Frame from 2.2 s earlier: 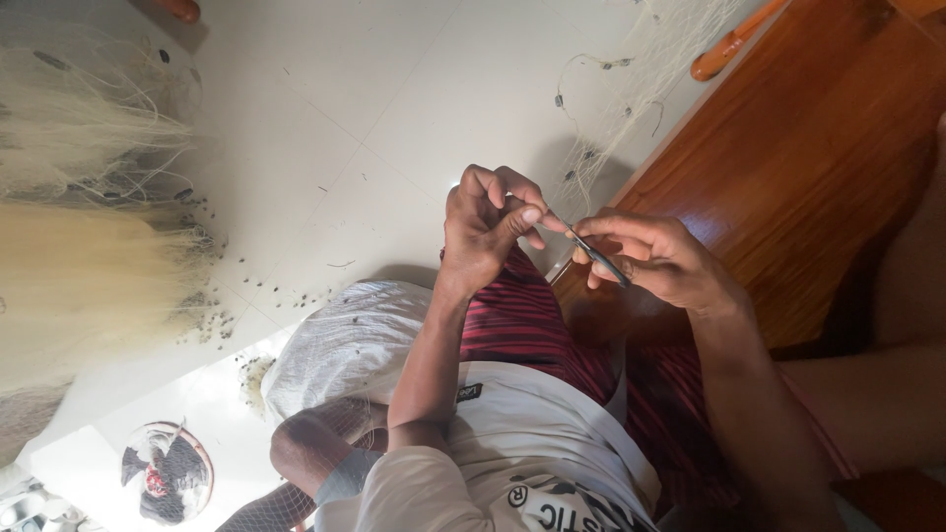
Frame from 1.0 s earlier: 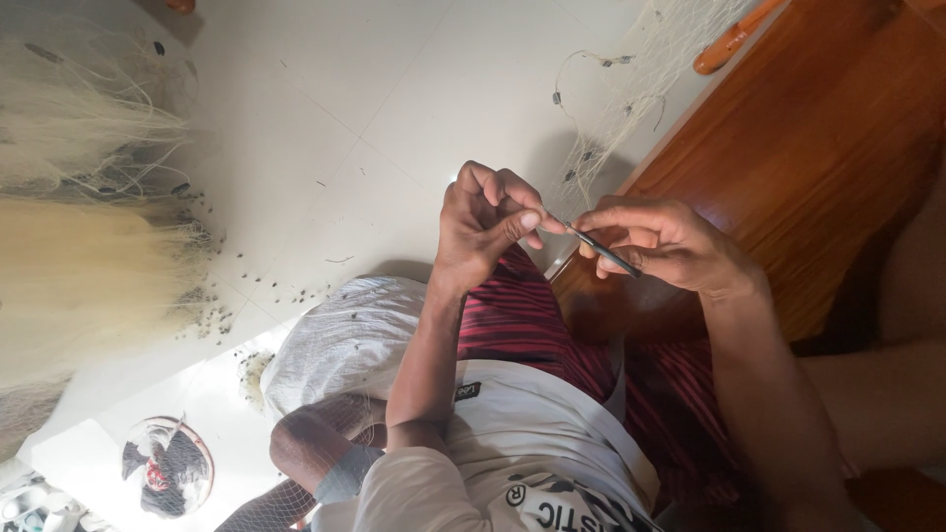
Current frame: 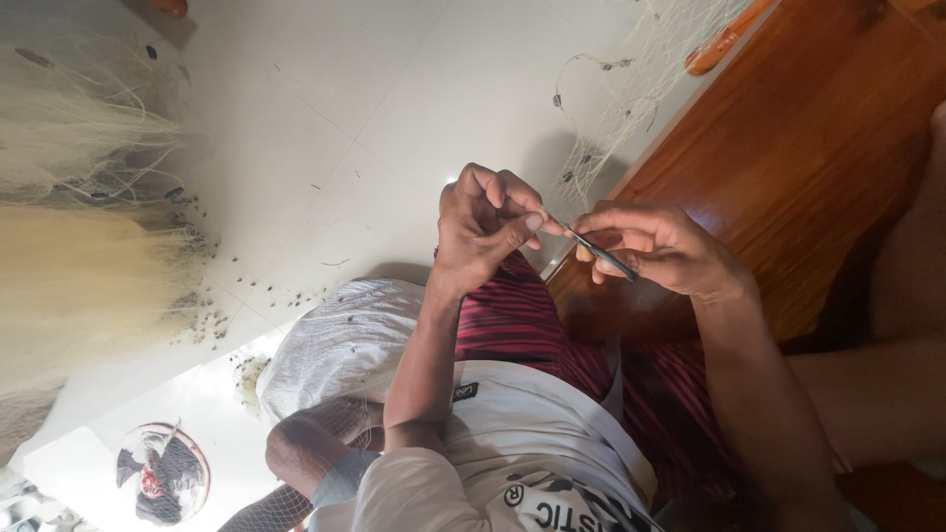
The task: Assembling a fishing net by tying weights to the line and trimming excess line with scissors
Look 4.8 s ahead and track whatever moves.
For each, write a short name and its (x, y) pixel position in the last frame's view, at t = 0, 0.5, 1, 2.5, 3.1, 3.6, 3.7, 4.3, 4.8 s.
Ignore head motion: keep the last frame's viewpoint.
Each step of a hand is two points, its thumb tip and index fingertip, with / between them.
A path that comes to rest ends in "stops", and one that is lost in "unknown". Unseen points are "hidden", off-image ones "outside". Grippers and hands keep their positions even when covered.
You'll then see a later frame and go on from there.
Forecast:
small black-handled scissors: (597, 251) (595, 250) (590, 268) (594, 249) (591, 248) (670, 247) (654, 268) (637, 291) (622, 315)
fishing net with weighted line: (609, 124) (607, 123) (595, 120) (617, 126) (621, 130) (613, 123) (609, 122) (623, 119) (676, 92)
left hand: (535, 216)/(500, 200) (533, 218)/(501, 199) (529, 210)/(535, 182) (545, 230)/(550, 213) (545, 230)/(548, 216) (531, 212)/(537, 170) (543, 219)/(541, 167) (555, 210)/(557, 194) (573, 203)/(575, 206)
right hand: (599, 268)/(573, 238) (602, 269)/(576, 240) (596, 290)/(582, 254) (599, 266)/(580, 226) (600, 268)/(578, 228) (674, 279)/(636, 231) (666, 300)/(626, 251) (626, 290)/(635, 286) (611, 267)/(616, 256)

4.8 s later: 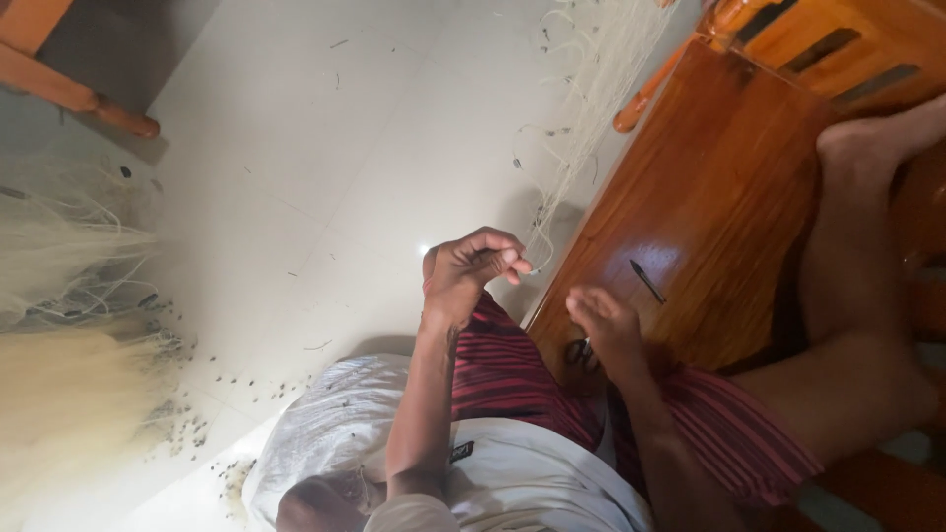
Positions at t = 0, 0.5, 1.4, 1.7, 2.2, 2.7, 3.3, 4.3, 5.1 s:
small black-handled scissors: (581, 350) (581, 350) (581, 350) (581, 350) (581, 350) (581, 350) (591, 333) (591, 325) (524, 295)
fishing net with weighted line: (576, 148) (674, 150) (628, 177) (631, 188) (667, 166) (578, 148) (599, 162) (515, 156) (518, 168)
left hand: (514, 251)/(517, 253) (536, 209)/(550, 217) (464, 243)/(470, 233) (508, 246)/(513, 206) (602, 279)/(609, 264) (542, 268)/(545, 262) (550, 269)/(560, 261) (476, 219)/(486, 220) (472, 241)/(486, 238)
right hand: (570, 301)/(574, 290) (640, 273)/(644, 269) (659, 273)/(672, 269) (618, 293)/(638, 287) (613, 291)/(632, 295) (588, 294)/(598, 277) (573, 346)/(587, 340) (583, 336)/(598, 338) (541, 319)/(518, 283)

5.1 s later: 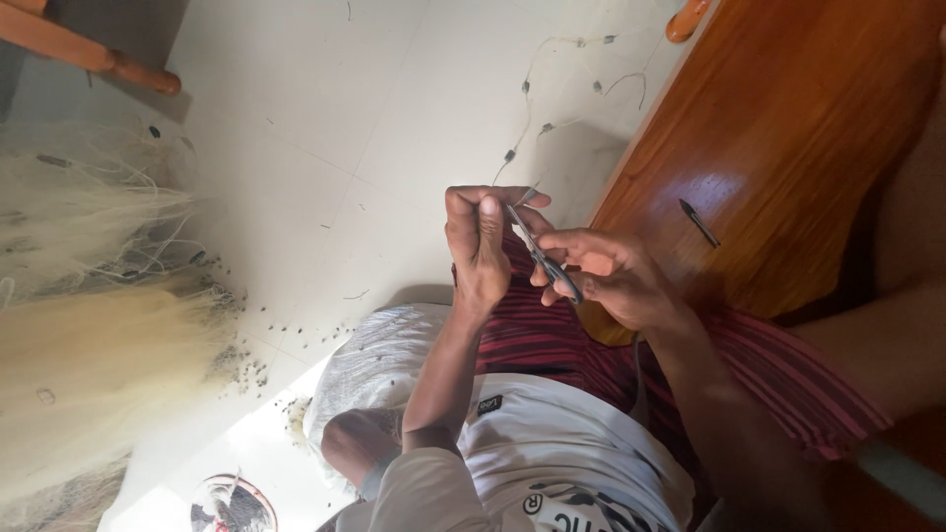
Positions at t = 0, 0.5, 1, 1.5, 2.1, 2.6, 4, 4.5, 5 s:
small black-handled scissors: (544, 259) (546, 249) (553, 242) (606, 250) (649, 271) hidden hidden hidden hidden
fishing net with weighted line: (540, 111) (521, 115) (548, 114) (558, 113) (573, 66) (626, 61) (569, 140) (469, 158) (444, 177)
left hand: (485, 198)/(502, 194) (498, 204)/(513, 204) (510, 209)/(525, 208) (510, 212)/(530, 218) (514, 222)/(531, 231) (522, 208)/(534, 213) (473, 237)/(452, 227) (411, 262)/(382, 257) (377, 269)/(355, 265)
right hand: (563, 285)/(540, 244) (561, 266)/(536, 229) (569, 259)/(547, 228) (607, 253)/(592, 215) (646, 280)/(655, 277) (608, 177)/(603, 169) (656, 213)/(665, 207) (566, 197)/(564, 161) (541, 205)/(526, 162)

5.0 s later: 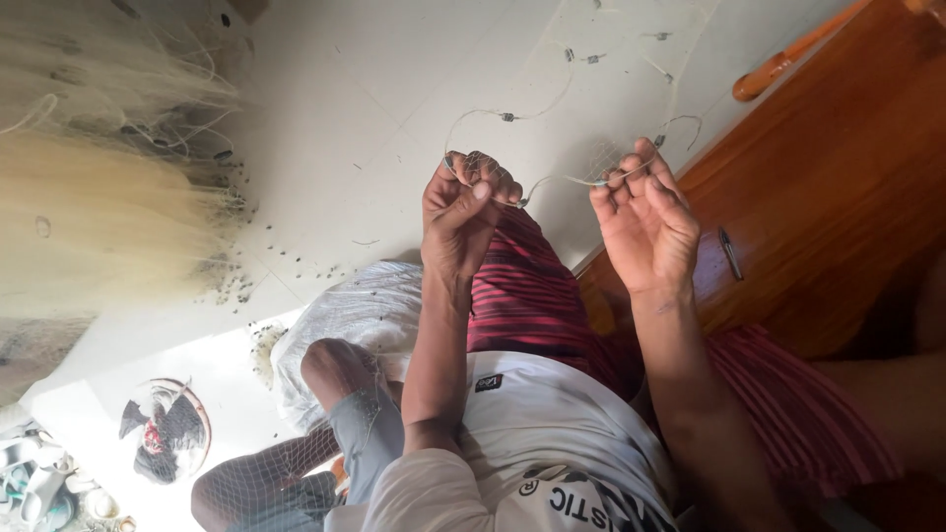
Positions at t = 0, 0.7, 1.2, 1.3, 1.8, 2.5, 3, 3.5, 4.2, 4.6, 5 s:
dark slim netting needle: (730, 253) (730, 253) (730, 253) (730, 253) (745, 260) (758, 262) (758, 262) (758, 262) (739, 262) (750, 254) (726, 241)
fishing net with weighted line: (576, 126) (578, 104) (575, 107) (572, 101) (594, 87) (759, 12) (701, 75) (616, 83) (668, 65) (653, 68) (645, 64)
left hand: (486, 188)/(465, 179) (506, 190)/(489, 177) (518, 196)/(499, 179) (517, 192)/(495, 182) (528, 153)/(512, 153) (638, 114)/(632, 105) (619, 152)/(609, 145) (568, 143)/(557, 136) (587, 148)/(573, 135) (581, 155)/(570, 138) (572, 153)/(560, 144)
right hand: (648, 182)/(645, 142) (793, 266)/(815, 252) (766, 269)/(776, 258) (764, 267)/(773, 258) (757, 275)/(765, 266) (838, 300)/(849, 278) (739, 285)/(736, 284) (783, 281)/(786, 276) (720, 263)/(732, 285) (737, 257)/(743, 263) (714, 262)/(719, 239)

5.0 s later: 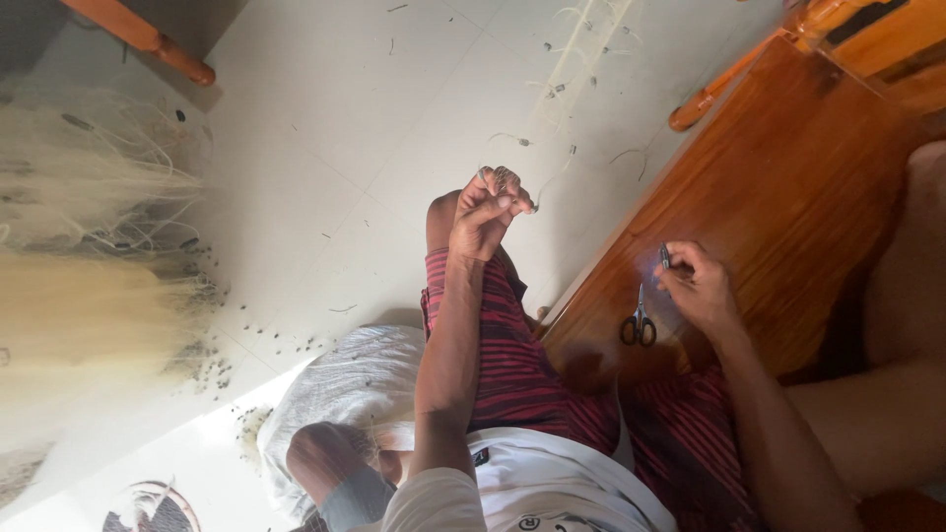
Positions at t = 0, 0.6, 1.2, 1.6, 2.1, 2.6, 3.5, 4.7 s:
dark slim netting needle: (665, 262) (683, 260) (695, 255) (693, 256) (704, 255) (695, 250) (677, 254) hidden
fishing net with weighted line: (556, 111) (552, 110) (549, 106) (548, 111) (550, 108) (552, 106) (569, 91) (582, 103)
right hand: (665, 275)/(665, 253) (666, 275)/(669, 260) (670, 269)/(674, 257) (670, 270)/(672, 262) (676, 266)/(678, 260) (671, 264)/(676, 252) (664, 263)/(662, 247) (566, 217)/(561, 220)

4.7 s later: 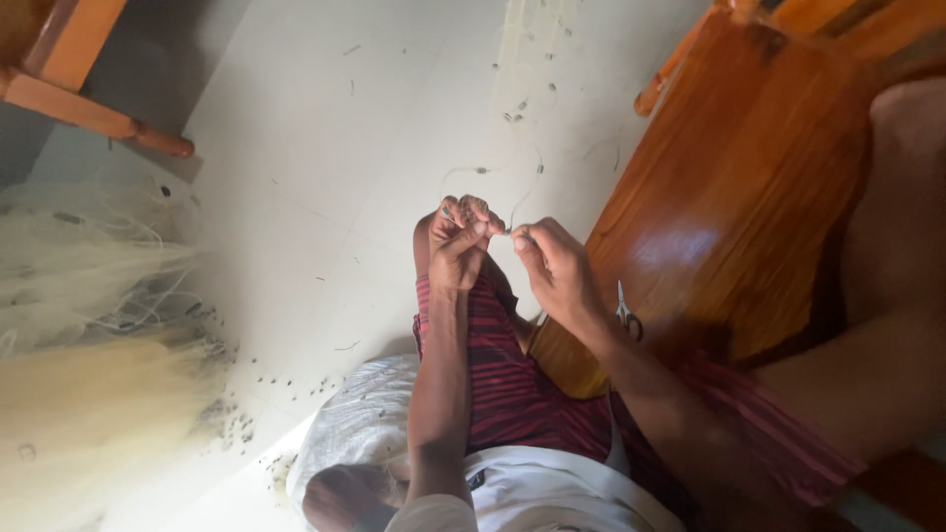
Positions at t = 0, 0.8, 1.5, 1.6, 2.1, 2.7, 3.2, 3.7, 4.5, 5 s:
dark slim netting needle: hidden (464, 187) (501, 198) (522, 205) (568, 216) (661, 230) (678, 239) (699, 240) (707, 248) (717, 260)
fishing net with weighted line: (514, 126) (511, 106) (510, 127) (513, 130) (510, 132) (510, 136) (504, 138) (501, 137) (494, 121) (500, 115)
left hand: (483, 225)/(461, 227) (478, 232)/(459, 218) (484, 234)/(459, 227) (485, 235)/(460, 226) (479, 225)/(454, 220) (484, 224)/(460, 219) (477, 227)/(456, 226) (475, 229)/(454, 228) (464, 230)/(442, 230) (474, 237)/(452, 239)
right hand: (516, 239)/(513, 242) (446, 201)/(445, 213) (482, 202)/(474, 206) (506, 211)/(498, 212) (559, 206)/(550, 197) (670, 216)/(656, 206) (698, 223)/(685, 217) (725, 227)/(708, 216) (732, 234)/(719, 222) (724, 248)/(709, 237)

